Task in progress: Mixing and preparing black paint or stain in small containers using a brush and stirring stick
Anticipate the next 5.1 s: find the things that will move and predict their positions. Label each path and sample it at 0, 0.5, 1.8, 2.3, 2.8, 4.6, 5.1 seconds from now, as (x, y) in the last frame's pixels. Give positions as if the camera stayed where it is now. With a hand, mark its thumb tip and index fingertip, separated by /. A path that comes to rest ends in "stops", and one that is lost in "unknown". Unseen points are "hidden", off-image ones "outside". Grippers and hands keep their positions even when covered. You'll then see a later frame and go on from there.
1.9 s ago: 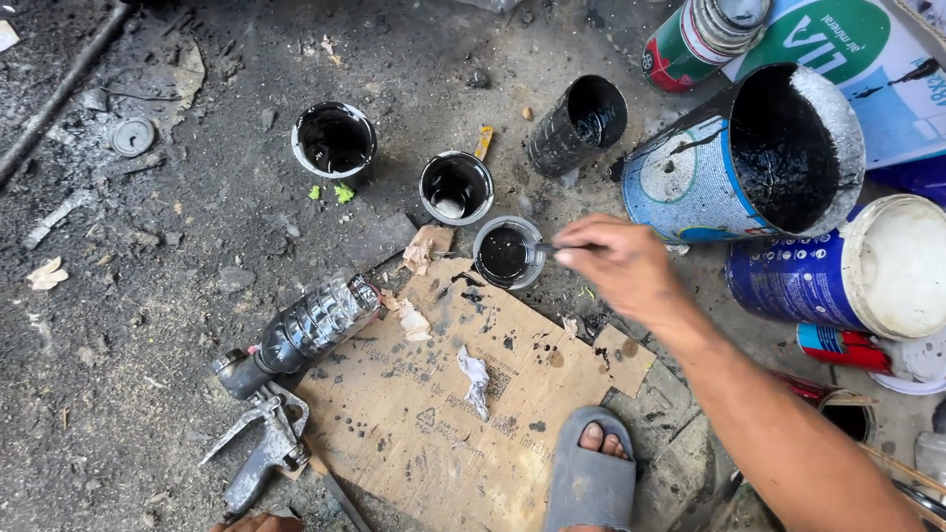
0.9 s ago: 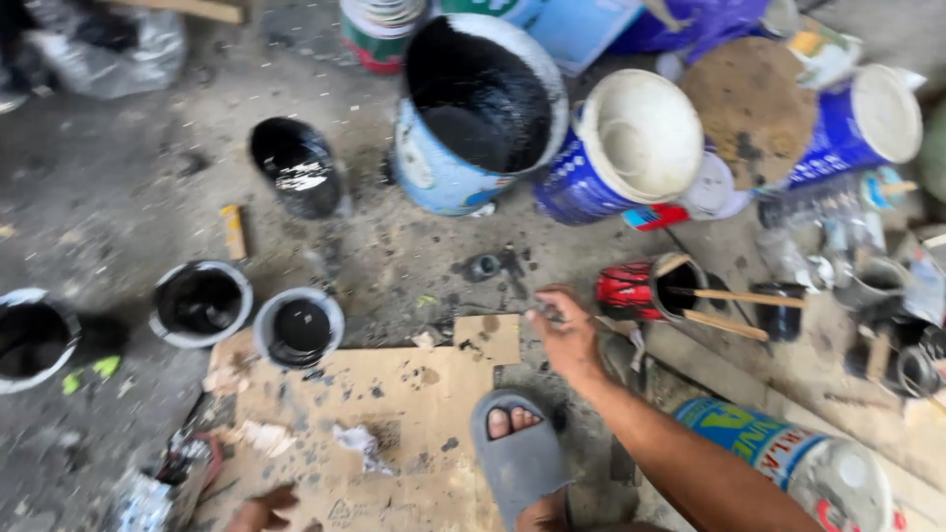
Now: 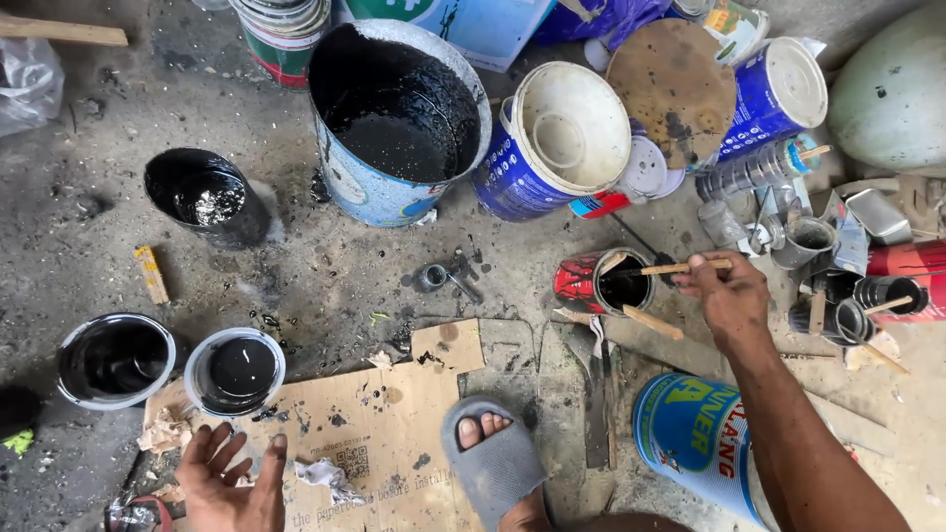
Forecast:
clear plastic cup of black paint: (235, 372) (235, 372) (247, 363) (279, 430) (265, 483) (298, 460) (288, 479)
wooden stirring stick with black tip: (647, 319) (660, 276) (706, 272) outside outside hidden outside
left hand: (280, 440)/(205, 433) (293, 422)/(202, 407) (279, 363)/(215, 347) (316, 439)/(226, 409) (296, 485)/(217, 457) (313, 492)/(266, 456) (321, 484)/(247, 463)
right hand: (691, 259)/(691, 262) (704, 279)/(713, 270) (756, 255)/(761, 246) (298, 529)/(276, 514) outside unknown

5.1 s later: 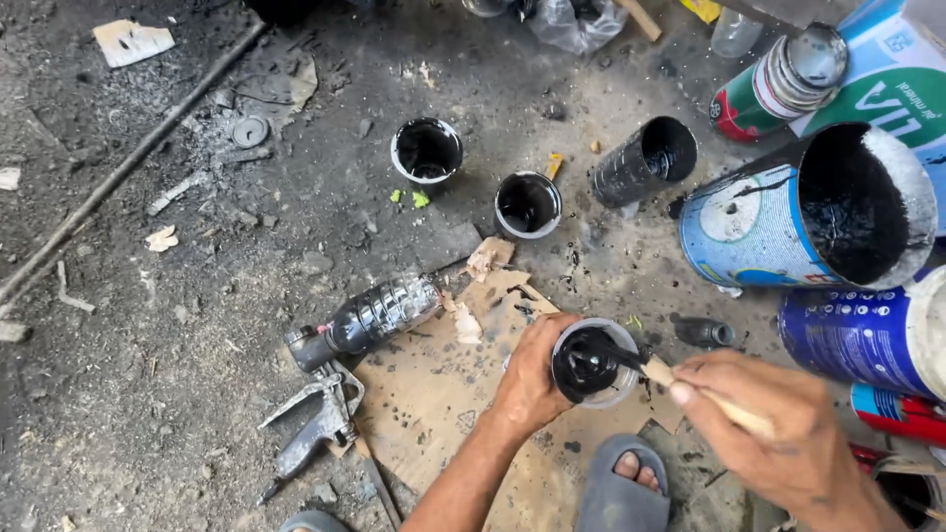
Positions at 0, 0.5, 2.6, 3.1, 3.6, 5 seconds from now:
wooden stirring stick with black tip: (677, 381) (661, 402) hidden hidden (650, 368) (678, 390)

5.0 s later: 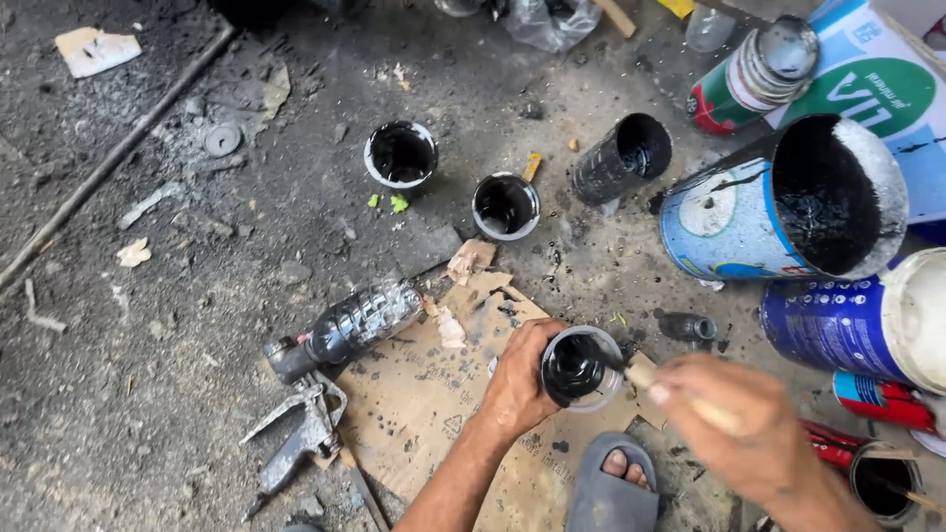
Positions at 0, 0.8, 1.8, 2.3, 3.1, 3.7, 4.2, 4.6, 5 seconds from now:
clear plastic cup of black paint: (581, 368) hidden hidden (619, 357) (613, 385) (619, 385) (607, 373) stops
wooden stirring stick with black tip: (658, 384) hidden hidden hidden (698, 414) (692, 428) (688, 400) (662, 407) (674, 424)

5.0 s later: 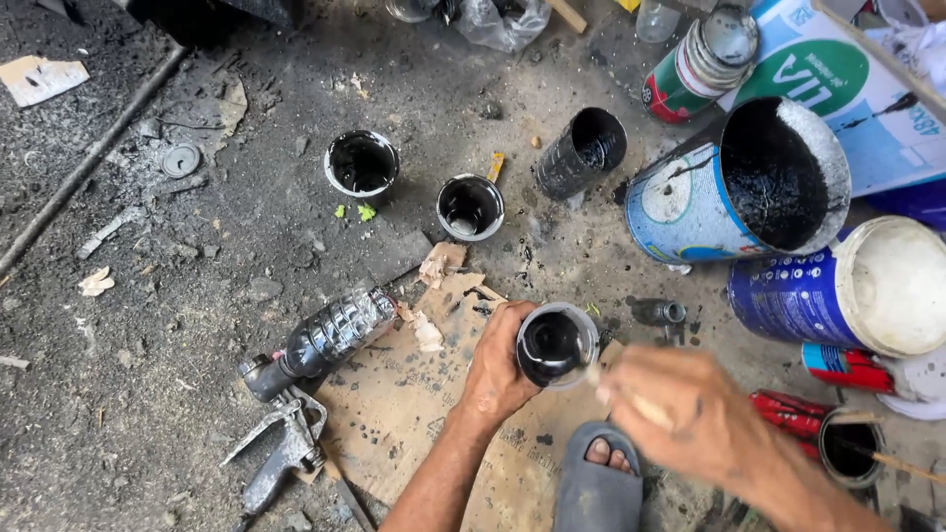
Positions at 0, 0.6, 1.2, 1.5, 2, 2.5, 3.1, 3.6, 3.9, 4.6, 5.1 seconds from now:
clear plastic cup of black paint: (556, 344) (559, 348) (560, 348) (561, 343) (561, 349) (558, 346) (543, 334) (550, 336) (553, 338) (626, 336) (674, 346)
wooden stirring stick with black tip: (609, 384) (626, 361) (604, 368) (626, 353) (627, 383) (606, 390) (659, 383) (658, 385) (670, 383) (925, 411) outside
left hand: (568, 359)/(543, 315) (569, 360)/(544, 314) (567, 356)/(545, 316) (561, 356)/(546, 314) (572, 360)/(547, 319) (567, 360)/(541, 315) (568, 373)/(523, 305) (568, 361)/(528, 307) (572, 358)/(533, 304) (634, 342)/(605, 295) (694, 386)/(664, 301)
right hand: (605, 384)/(614, 397) (609, 383)/(608, 386) (606, 375)/(600, 372) (613, 379)/(617, 388) (606, 390)/(602, 384) (606, 385)/(606, 392) (666, 397)/(673, 392) (658, 388)/(663, 380) (667, 382)/(670, 378) (891, 429)/(916, 420) outside

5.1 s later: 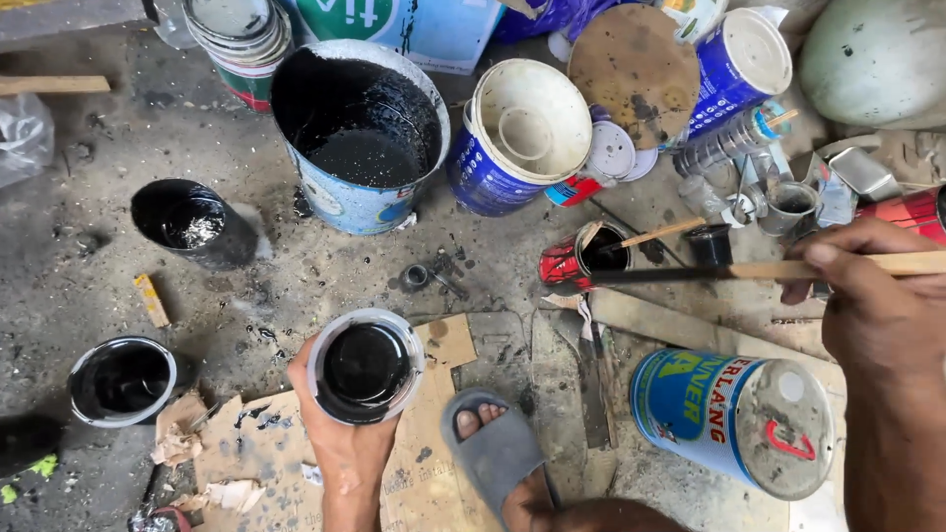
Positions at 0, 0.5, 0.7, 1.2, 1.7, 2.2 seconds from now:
clear plastic cup of black paint: (365, 366) (359, 378) (355, 382) (411, 395) (346, 371) (176, 400)
wooden stirring stick with black tip: (776, 270) (676, 249) (642, 255) hidden hidden hidden
spray gun with plastic bottle hopper: (155, 520) (155, 520) (155, 520) (155, 520) (155, 520) outside
left hand: (408, 382)/(326, 336) (385, 389)/(321, 347) (387, 403)/(323, 352) (369, 486)/(324, 395) outside outside
right hand: (806, 252)/(799, 252) (705, 223)/(722, 215) (689, 223)/(697, 229) (458, 342)/(418, 317) (355, 353)/(320, 333) (193, 391)/(139, 304)

